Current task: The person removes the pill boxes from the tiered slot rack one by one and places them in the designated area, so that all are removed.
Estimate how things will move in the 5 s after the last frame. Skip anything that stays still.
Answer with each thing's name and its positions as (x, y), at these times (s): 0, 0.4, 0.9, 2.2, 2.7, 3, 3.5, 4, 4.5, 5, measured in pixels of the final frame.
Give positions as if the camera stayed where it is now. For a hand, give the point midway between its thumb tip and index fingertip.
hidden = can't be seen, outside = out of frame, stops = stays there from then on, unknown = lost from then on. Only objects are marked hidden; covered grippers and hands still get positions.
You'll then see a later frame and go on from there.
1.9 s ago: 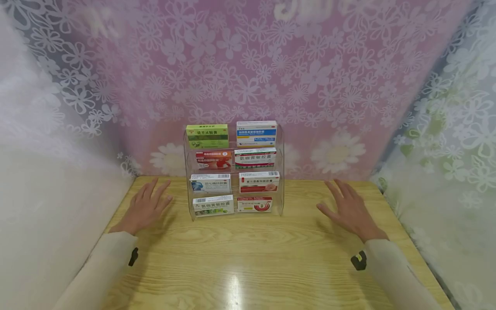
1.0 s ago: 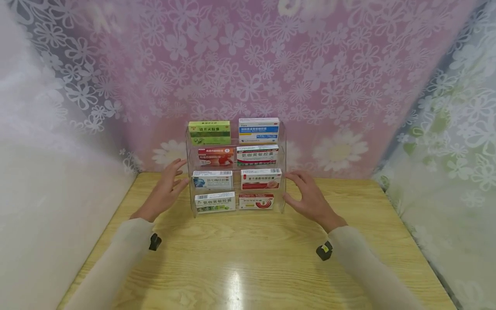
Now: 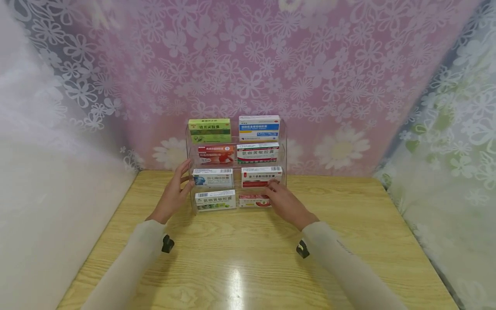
white pill box with red swirl: (255, 201) (254, 190) (245, 215) (224, 230) stops
white pill box with green circles: (215, 201) (215, 201) (215, 201) (215, 201) (215, 201) (215, 201) (215, 201) (213, 202) (222, 191) (256, 215)
right hand: (269, 196) (268, 186) (260, 206) (244, 214) (269, 169) (269, 169) (242, 191) (232, 197) (243, 184) (277, 204)

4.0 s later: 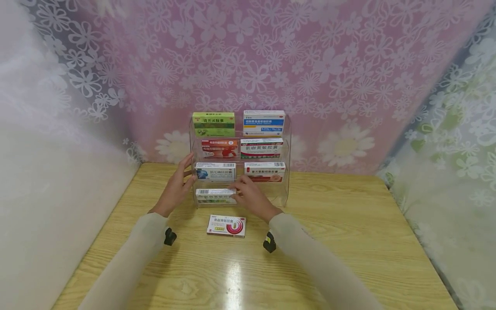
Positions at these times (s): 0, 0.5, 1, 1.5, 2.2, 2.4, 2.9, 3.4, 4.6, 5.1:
white pill box with green circles: (215, 196) (225, 186) (259, 211) (269, 228) (265, 226) stops
white pill box with red band: (264, 172) (264, 172) (264, 172) (264, 172) (264, 172) (264, 172) (263, 172) (257, 162) (220, 253) (218, 251)
right hand: (235, 192) (246, 179) (280, 200) (287, 218) (288, 185) (285, 168) (276, 166) (272, 159) (235, 240) (232, 258)

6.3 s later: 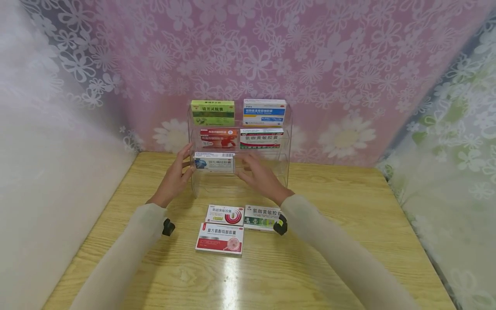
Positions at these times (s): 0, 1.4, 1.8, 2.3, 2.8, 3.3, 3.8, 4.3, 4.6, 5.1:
white pill box with blue head picture: (215, 163) (242, 170) (266, 210) (270, 244) (265, 243) stops
white pill box with red and green stripes: (261, 139) (261, 139) (261, 139) (261, 139) (261, 139) (261, 139) (261, 139) (261, 139) (259, 138) (271, 122)
right hand: (239, 166) (265, 163) (289, 200) (291, 232) (291, 233) (299, 212) (291, 151) (277, 135) (276, 132) (293, 118)

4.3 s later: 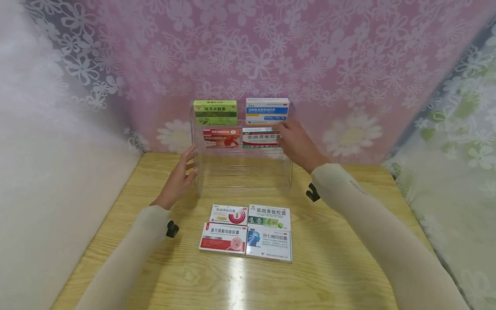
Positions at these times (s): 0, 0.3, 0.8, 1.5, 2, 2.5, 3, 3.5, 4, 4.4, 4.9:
white pill box with red and green stripes: (263, 137) (262, 137) (273, 122) (320, 212) (311, 220) (305, 221) stops
red pill box: (222, 138) (222, 138) (222, 138) (222, 138) (222, 138) (222, 138) (222, 138) (222, 138) (220, 135) (253, 128) (309, 181)
right hand: (279, 134) (279, 131) (296, 117) (337, 200) (327, 211) (327, 201) (278, 146) (240, 130) (236, 130) (272, 124) (329, 175)

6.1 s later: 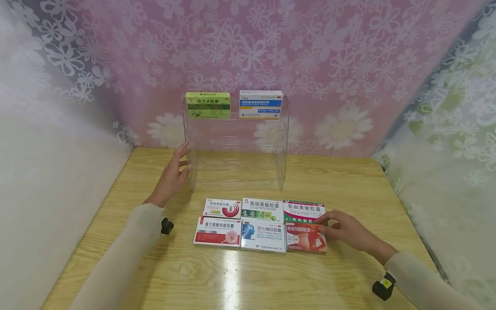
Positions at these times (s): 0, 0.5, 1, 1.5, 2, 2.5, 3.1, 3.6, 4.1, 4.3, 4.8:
white pill box with blue band: (260, 104) (260, 104) (260, 104) (260, 104) (260, 104) (252, 103) (290, 92) (340, 163) (354, 210) (351, 211) (347, 212)
right hand: (321, 226) (323, 225) (333, 161) (299, 99) (282, 95) (277, 94) (318, 82) (360, 149) (369, 196) (366, 199) (362, 200)

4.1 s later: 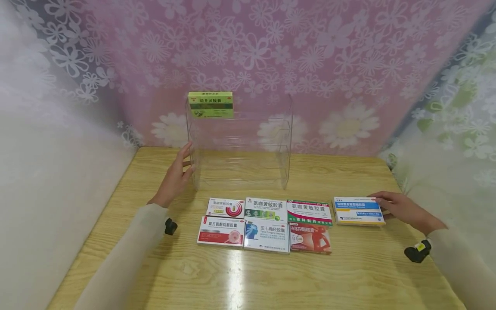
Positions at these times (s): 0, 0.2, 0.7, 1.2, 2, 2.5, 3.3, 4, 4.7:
white pill box with blue band: (359, 211) (356, 212) (352, 212) stops
lime green pill box: (212, 104) (212, 104) (212, 104) (212, 104) (212, 104) (211, 104) (219, 89) (301, 116) (361, 229)
right hand: (375, 197) (372, 199) (368, 201) (368, 172) (270, 96) (231, 92) (240, 80) (325, 103) (380, 212)

